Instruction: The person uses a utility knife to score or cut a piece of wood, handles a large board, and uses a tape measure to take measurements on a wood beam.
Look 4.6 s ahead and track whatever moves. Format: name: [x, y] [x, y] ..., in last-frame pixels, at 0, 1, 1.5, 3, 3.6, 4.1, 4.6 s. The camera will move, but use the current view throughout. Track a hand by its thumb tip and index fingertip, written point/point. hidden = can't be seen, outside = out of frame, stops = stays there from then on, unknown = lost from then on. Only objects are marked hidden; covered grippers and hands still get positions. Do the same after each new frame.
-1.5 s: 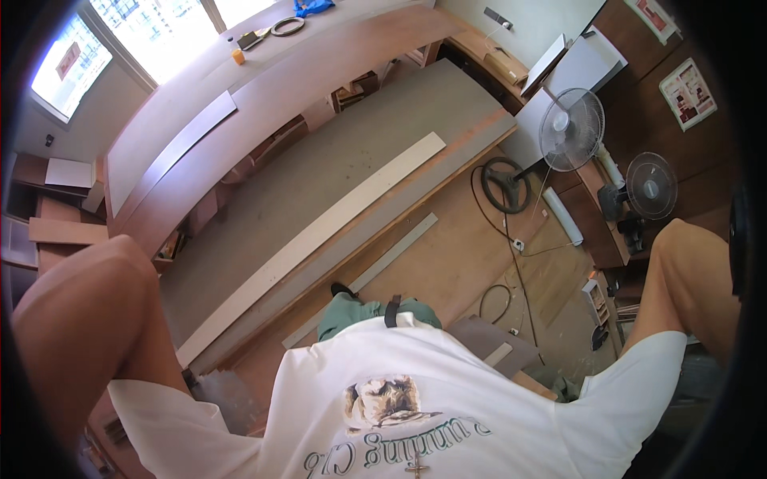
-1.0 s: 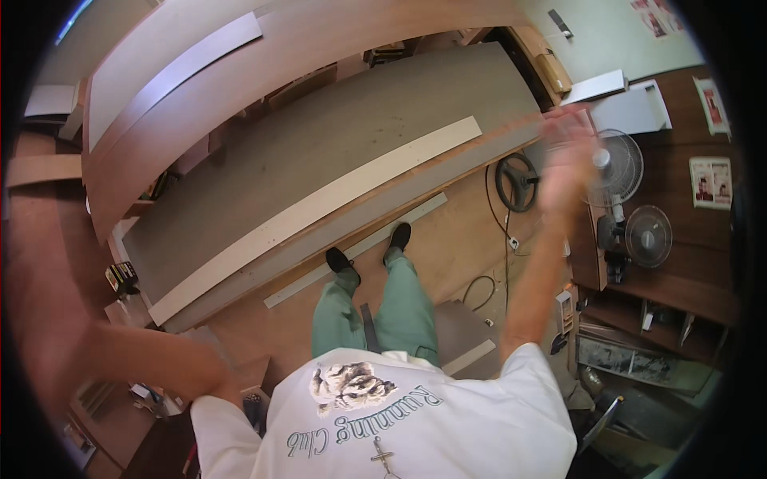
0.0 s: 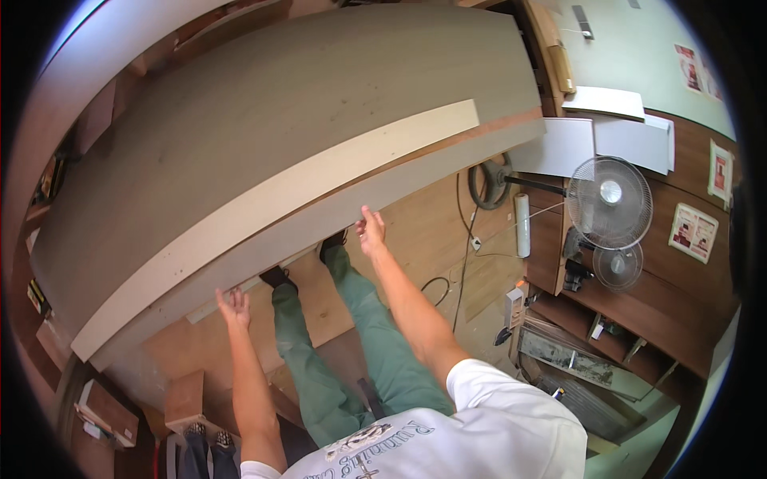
long gray laminate strip: [306, 229] [445, 234] [538, 73] hidden [152, 8] [175, 4] outside
left hand: [215, 289]/[225, 291] [147, 424]/[136, 403] unknown
right hand: [363, 207]/[365, 212] [530, 168]/[507, 153] [640, 90]/[627, 77] outside outside outside [366, 86]/[371, 69]

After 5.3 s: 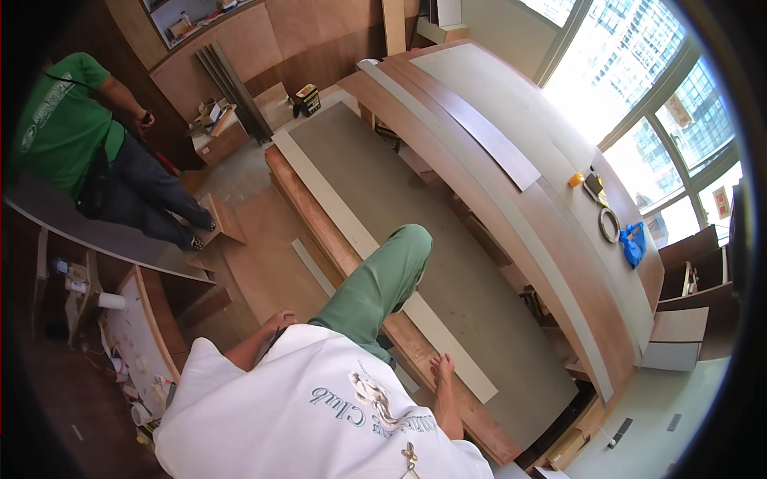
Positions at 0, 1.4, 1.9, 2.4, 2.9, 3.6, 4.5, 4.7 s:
left hand: [296, 320]/[294, 311] [266, 222]/[269, 220] [261, 246]/[265, 242] [269, 246]/[270, 240] [267, 262]/[268, 255] [271, 252]/[273, 244] [267, 252]/[268, 246] [264, 249]/[265, 243]
right hand: [442, 355]/[445, 352] [345, 281]/[349, 282] [344, 285]/[348, 286] [352, 293]/[356, 293] [359, 305]/[363, 306] [363, 305]/[367, 304] [365, 292]/[366, 291] [363, 288]/[365, 287]

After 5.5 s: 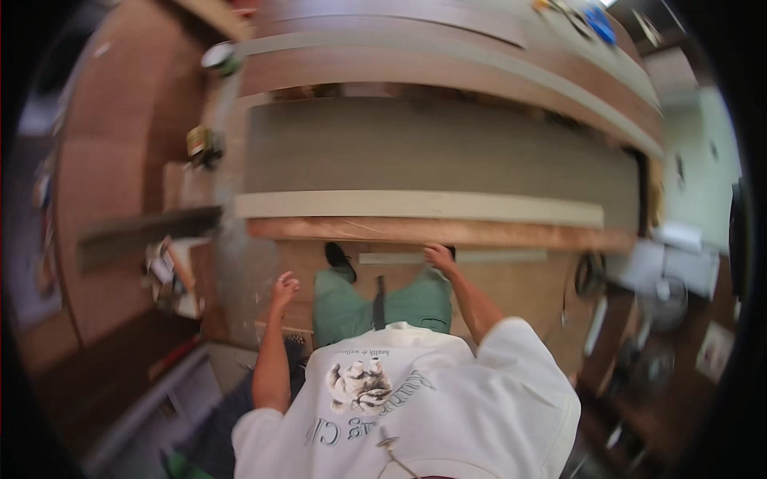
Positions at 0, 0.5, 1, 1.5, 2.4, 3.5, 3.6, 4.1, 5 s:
long cream board with drilled holes: [419, 205] [419, 205] [446, 220] [448, 219] [463, 243] [411, 269] [409, 269] [406, 258] [493, 291]
left hand: [297, 281]/[292, 273] [301, 222]/[299, 205] [337, 216]/[344, 185] [332, 216]/[344, 185] [328, 259]/[338, 227] [368, 281]/[371, 256] [368, 280]/[372, 255] [376, 270]/[376, 250] [324, 288]/[318, 279]
right hand: [426, 250]/[426, 245] [402, 214]/[412, 221] [427, 211]/[423, 219] [429, 214]/[419, 218] [433, 248]/[429, 247] [448, 274]/[443, 272] [448, 274]/[443, 273] [445, 258]/[441, 263] [392, 295]/[396, 286]

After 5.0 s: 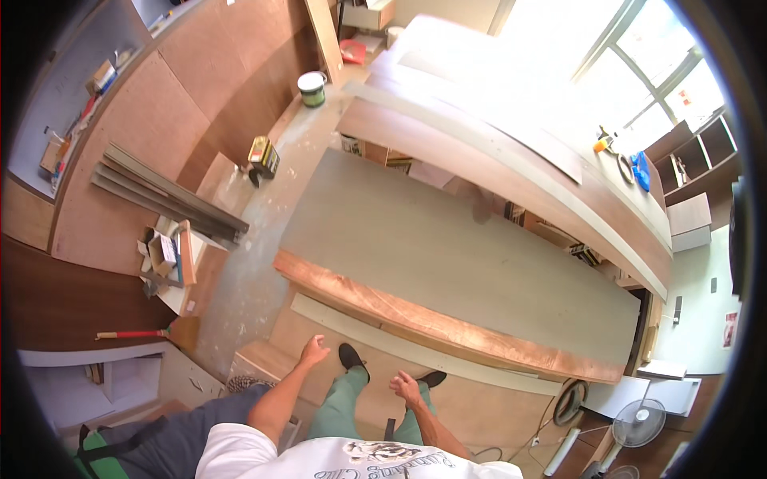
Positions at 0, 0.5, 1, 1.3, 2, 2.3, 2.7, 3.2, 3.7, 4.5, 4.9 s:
left hand: [332, 349]/[327, 338] [349, 360]/[342, 346] [331, 371]/[332, 363] [387, 345]/[389, 339] [412, 372]/[412, 366] [447, 386]/[449, 379] [403, 377]/[403, 369] [389, 368]/[387, 368] [483, 399]/[487, 392] [334, 400]/[331, 393] [330, 414]/[327, 410]
right hand: [399, 380]/[402, 373] [415, 382]/[413, 377] [449, 372]/[447, 367] [485, 433]/[488, 428] [410, 448]/[412, 444] [392, 467]/[395, 465] [398, 466]/[400, 464] [417, 447]/[417, 444] outside [494, 435]/[494, 429] [456, 396]/[453, 389]

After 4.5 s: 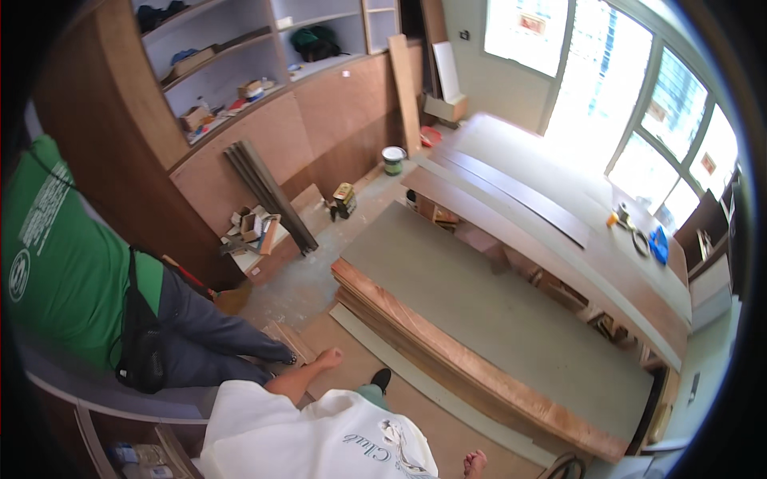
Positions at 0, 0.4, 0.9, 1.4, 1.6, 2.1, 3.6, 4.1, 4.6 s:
yellow and black tape measure: hidden hidden hidden hidden hidden hidden outside [491, 446] [499, 461]
left hand: [340, 359]/[340, 356] [332, 375]/[331, 373] [340, 368]/[336, 364] [377, 477]/[375, 478] outside outside outside [471, 457]/[458, 441] [507, 457]/[500, 450]
right hand: [474, 451]/[475, 447] [443, 393]/[442, 387] [449, 372]/[448, 367] [445, 383]/[443, 381] [428, 390]/[427, 389] [427, 409]/[426, 409] outside [491, 455]/[493, 434] [499, 474]/[496, 455]

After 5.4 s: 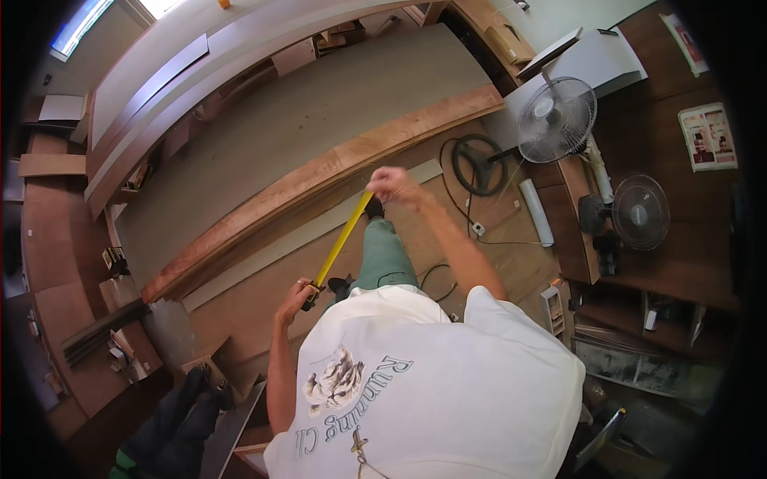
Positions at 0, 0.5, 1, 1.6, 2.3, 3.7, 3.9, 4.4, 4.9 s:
yellow and black tape measure: [310, 296] [328, 207] [291, 218] [234, 275] [184, 290] [130, 259] [132, 256] [133, 275] [118, 290]
left hand: [315, 289]/[318, 285] [332, 209]/[332, 215] [298, 217]/[297, 220] [238, 271]/[239, 272] [195, 286]/[196, 288] [130, 254]/[133, 255] [127, 252]/[131, 252] [125, 273]/[128, 272] [121, 288]/[124, 287]
right hand: [372, 187]/[375, 186] [445, 91]/[448, 93] [395, 129]/[388, 133] [346, 169]/[340, 170] [393, 141]/[386, 140] [241, 146]/[244, 143] [215, 162]/[220, 157] [192, 195]/[197, 188] [149, 237]/[152, 231]

